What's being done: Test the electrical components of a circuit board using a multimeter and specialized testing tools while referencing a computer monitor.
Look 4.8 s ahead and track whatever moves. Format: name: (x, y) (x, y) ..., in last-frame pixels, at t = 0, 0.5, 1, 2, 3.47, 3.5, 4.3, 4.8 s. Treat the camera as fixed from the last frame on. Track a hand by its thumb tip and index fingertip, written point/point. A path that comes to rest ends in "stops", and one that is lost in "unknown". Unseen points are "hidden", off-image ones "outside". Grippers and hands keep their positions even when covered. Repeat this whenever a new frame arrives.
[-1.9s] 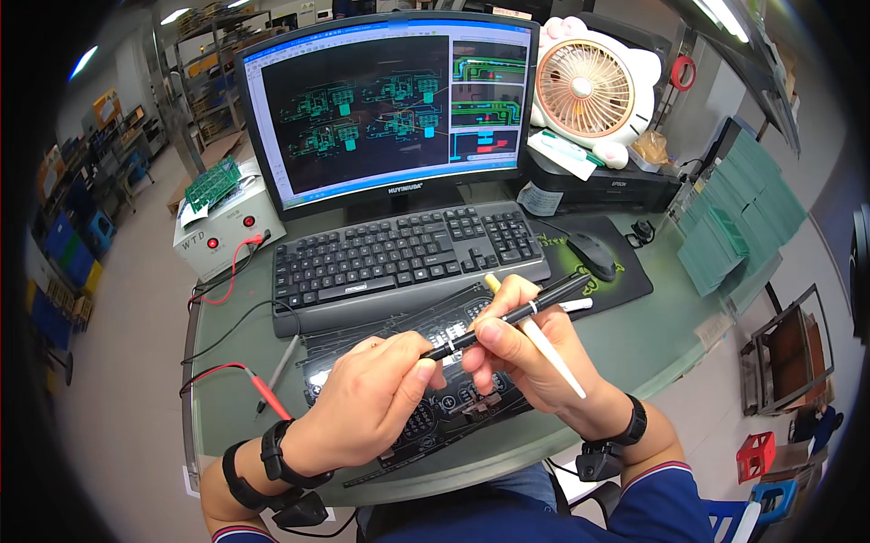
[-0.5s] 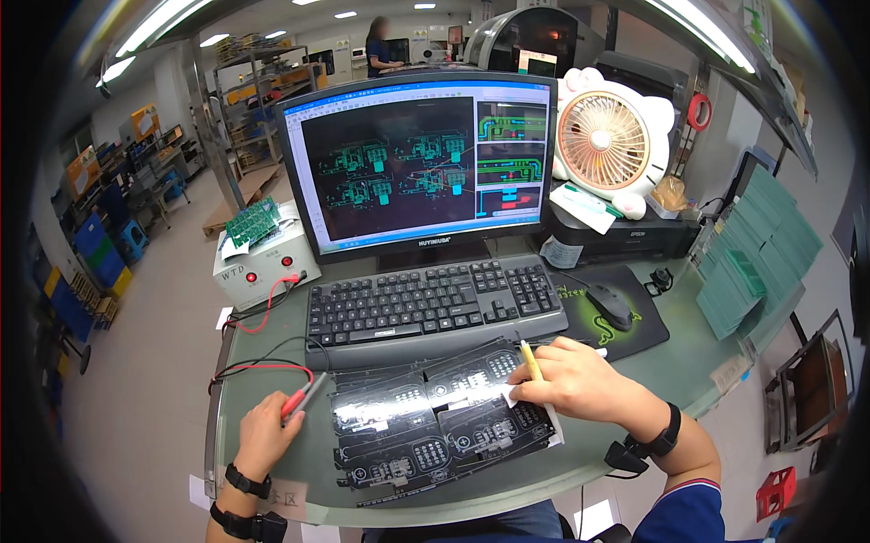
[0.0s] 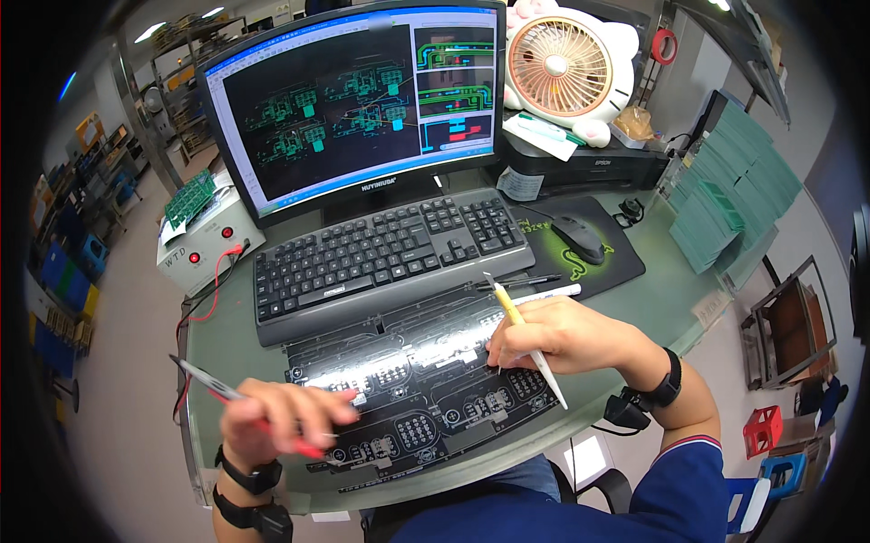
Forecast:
black circuit board panel: (421, 391) (421, 391) (393, 400) (401, 376) (419, 396) stops
red test probe: (279, 434) (283, 387) (280, 324) (320, 315) (339, 380) (339, 379) (330, 385) (315, 360)
gray test probe: (224, 391) (243, 364) (268, 309) (327, 294) (467, 356) (467, 355) (458, 338) (294, 319)
white and yellow craft knife: (527, 342) (614, 327) (534, 411) (682, 301) (514, 358) (513, 357) (505, 343) (517, 245)
small white wipe: (495, 364) (584, 317) (594, 357) stops
left hand: (249, 398)/(293, 454) (290, 360)/(342, 382) (289, 295)/(326, 304) (353, 294)/(370, 335) (394, 400)/(378, 366) (394, 400)/(378, 366) (383, 406)/(396, 344) (352, 359)/(341, 359)
right hand: (513, 363)/(522, 357) (589, 327)/(595, 327) (517, 437)/(499, 408) (669, 249)/(635, 237) (471, 379)/(485, 361) (471, 379)/(485, 362) (454, 359)/(471, 348) (492, 238)/(493, 240)

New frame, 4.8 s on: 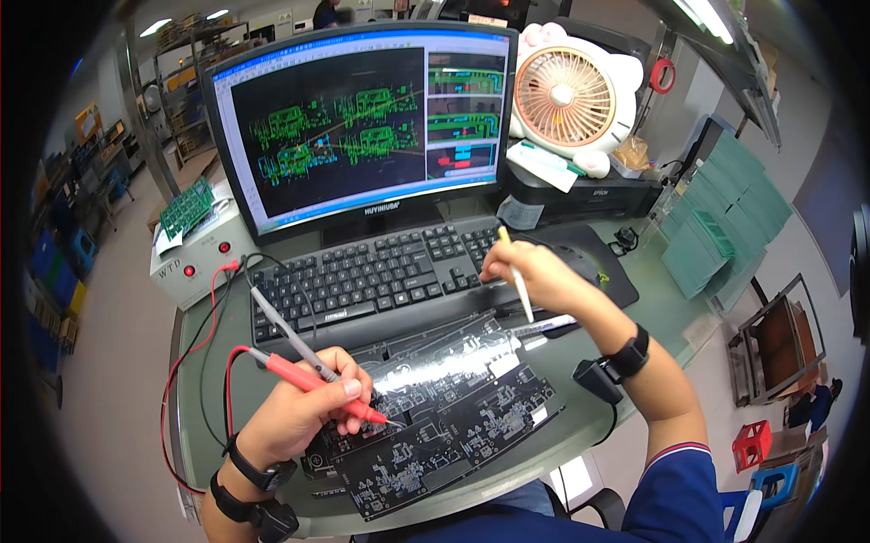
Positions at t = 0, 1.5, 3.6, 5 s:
black circuit board panel: (435, 414) (326, 382) (657, 329) (656, 322)
red test probe: (324, 390) hidden (241, 348) (251, 361)
gray test probe: (302, 348) hidden (236, 327) hidden
white and yellow craft knife: (517, 276) (474, 273) (707, 314) (688, 338)
left hand: (359, 389)/(347, 387) (223, 278)/(266, 273) (249, 322)/(256, 343) (266, 335)/(270, 358)
right hand: (493, 268)/(493, 269) (423, 288)/(420, 281) (698, 302)/(705, 294) (671, 334)/(686, 317)

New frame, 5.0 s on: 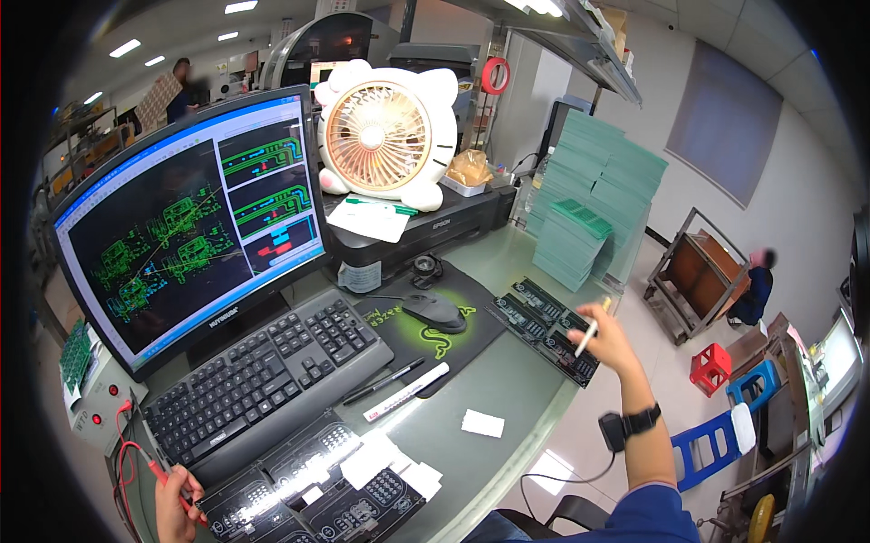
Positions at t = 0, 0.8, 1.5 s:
white and yellow craft knife: (591, 329) (464, 348) (434, 347)
right hand: (569, 335)/(581, 312) (482, 349)/(476, 334) (598, 360)/(601, 347)

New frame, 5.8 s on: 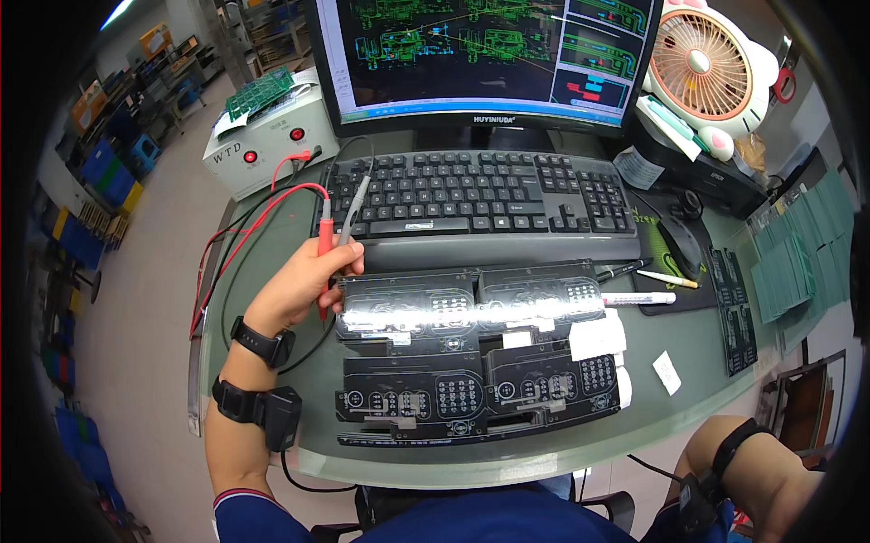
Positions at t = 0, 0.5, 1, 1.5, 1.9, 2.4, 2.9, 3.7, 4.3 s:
red test probe: (325, 261) (321, 263) (318, 257) (294, 274) (365, 315) (363, 318) (364, 317) stops
gray test probe: (348, 228) (345, 227) (342, 216) (258, 227) (341, 275) (342, 285) (342, 283) (355, 286) (355, 280)
white and yellow craft knife: (666, 278) (666, 278) (666, 278) (660, 279) (727, 267) (645, 224) (634, 219) (656, 241) (601, 211)
left hand: (359, 246)/(356, 269) (356, 246)/(352, 270) (349, 235)/(345, 261) (266, 193)/(296, 261) (367, 269)/(416, 321) (373, 278)/(417, 324) (376, 279)/(417, 325) (399, 289)/(437, 321) (397, 282)/(432, 315)

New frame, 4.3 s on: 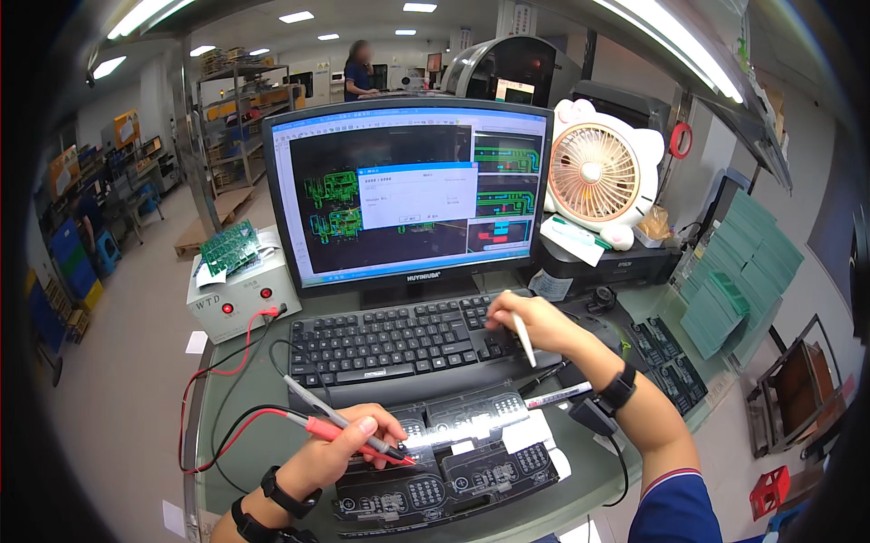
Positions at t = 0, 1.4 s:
red test probe: (355, 443) (292, 398)
gray test probe: (340, 419) (273, 382)
white and yellow craft knife: (522, 334) (570, 333)
left hand: (372, 419)/(400, 439) (264, 359)/(315, 368)
right hand: (499, 316)/(496, 314) (566, 313)/(567, 309)

